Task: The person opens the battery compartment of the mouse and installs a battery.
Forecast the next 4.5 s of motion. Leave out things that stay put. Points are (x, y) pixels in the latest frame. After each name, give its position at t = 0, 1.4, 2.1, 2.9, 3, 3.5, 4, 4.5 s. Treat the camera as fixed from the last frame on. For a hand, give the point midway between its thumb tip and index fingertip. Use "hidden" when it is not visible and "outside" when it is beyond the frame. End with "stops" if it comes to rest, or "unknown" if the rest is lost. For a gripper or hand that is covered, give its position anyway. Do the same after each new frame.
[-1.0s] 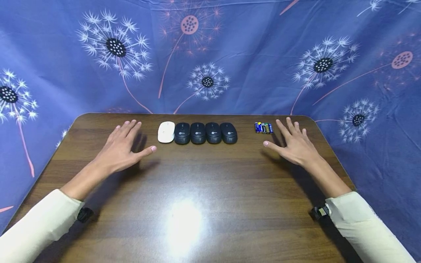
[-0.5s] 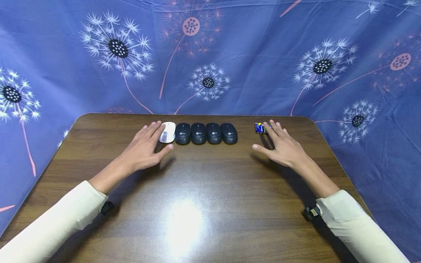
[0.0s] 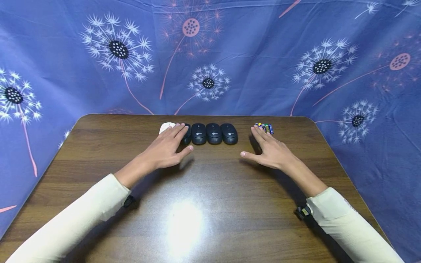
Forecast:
black wireless mouse: (230, 133) (228, 132) (233, 141) (227, 152) (226, 153) (217, 156) (208, 156) (201, 156)
left hand: (192, 137) (234, 144) (239, 154) (230, 165) (228, 166) (218, 169) (209, 168) (200, 168)
right hand: (252, 140) (235, 147) (239, 156) (235, 167) (233, 169) (223, 173) (212, 173) (203, 173)

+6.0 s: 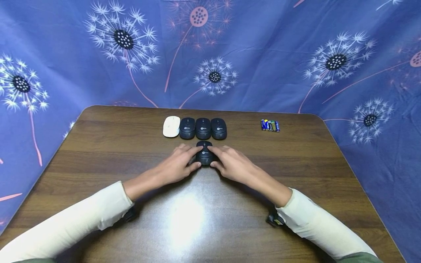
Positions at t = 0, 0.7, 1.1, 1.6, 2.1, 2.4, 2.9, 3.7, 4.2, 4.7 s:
black wireless mouse: (205, 153) (207, 152) (208, 153) (209, 161) (212, 161) (213, 162) (215, 163) (213, 164) stops
black battery cover: hidden hidden hidden (209, 150) (213, 149) (214, 148) (216, 149) (214, 148) (214, 144) (223, 137)
left hand: (205, 156) (207, 151) (209, 149) (209, 153) (216, 151) (218, 154) (218, 154) (215, 156) stops
right hand: (213, 156) (214, 151) (216, 151) (217, 155) (220, 155) (222, 153) (219, 154) (217, 154) (218, 147) (226, 140)

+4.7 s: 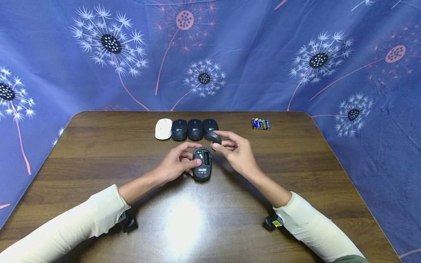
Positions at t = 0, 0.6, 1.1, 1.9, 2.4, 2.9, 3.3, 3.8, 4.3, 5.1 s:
black battery cover: (214, 137) (235, 138) (250, 139) (277, 137) (288, 136) (298, 134) (301, 130) (301, 129) (298, 130) (305, 132)
right hand: (216, 139) (239, 140) (256, 141) (283, 138) (296, 135) (306, 132) (310, 130) (314, 130) (306, 125) (279, 124)

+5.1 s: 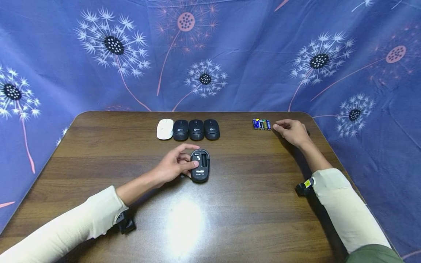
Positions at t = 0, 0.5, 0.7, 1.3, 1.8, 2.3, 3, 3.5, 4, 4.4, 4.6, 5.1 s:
blue AA battery: (269, 125) (269, 125) (271, 124) (274, 123) (274, 123) (279, 121) (280, 122) (269, 127) (253, 133) (242, 136) (234, 141) (220, 148)
right hand: (280, 124) (276, 124) (279, 122) (276, 121) (276, 121) (282, 118) (283, 121) (272, 126) (255, 133) (245, 137) (237, 141) (223, 147)

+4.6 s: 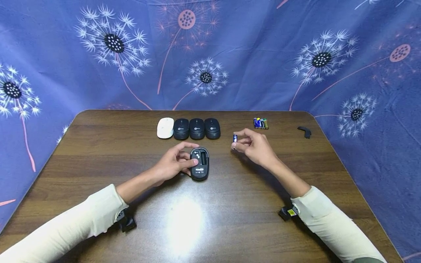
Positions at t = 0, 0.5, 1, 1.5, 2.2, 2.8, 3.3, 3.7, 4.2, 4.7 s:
black wireless mouse: (199, 164) (200, 164) (200, 164) (202, 164) (202, 162) (201, 161) (201, 165) (201, 162) (190, 157) (176, 158)
blue AA battery: (235, 140) (221, 147) (215, 149) (212, 150) (206, 153) (205, 156) (206, 159) (204, 155) (194, 150) (180, 152)
left hand: (202, 155) (202, 155) (203, 155) (205, 155) (204, 153) (203, 152) (205, 155) (203, 151) (190, 147) (173, 151)
right hand: (237, 140) (223, 146) (217, 148) (215, 149) (208, 152) (208, 148) (208, 153) (209, 150) (200, 149) (186, 156)

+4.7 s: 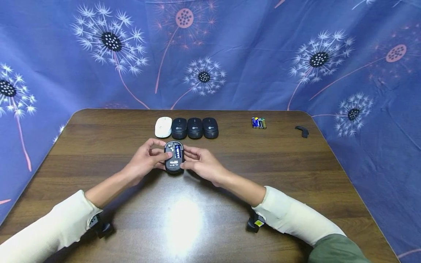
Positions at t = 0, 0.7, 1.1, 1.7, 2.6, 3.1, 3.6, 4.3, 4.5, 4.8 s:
black wireless mouse: (174, 158) (156, 158) (148, 156) (137, 150) (121, 143) (116, 138) (111, 130) stops
blue AA battery: (178, 151) (160, 151) (152, 149) (140, 143) (125, 138) (120, 132) (117, 125) stops
left hand: (171, 150) (154, 150) (146, 149) (135, 145) (118, 136) (108, 128) (94, 118) (92, 117) (93, 115) (96, 118)
right hand: (184, 155) (164, 155) (155, 152) (140, 146) (128, 145) (123, 141) (121, 135) stops

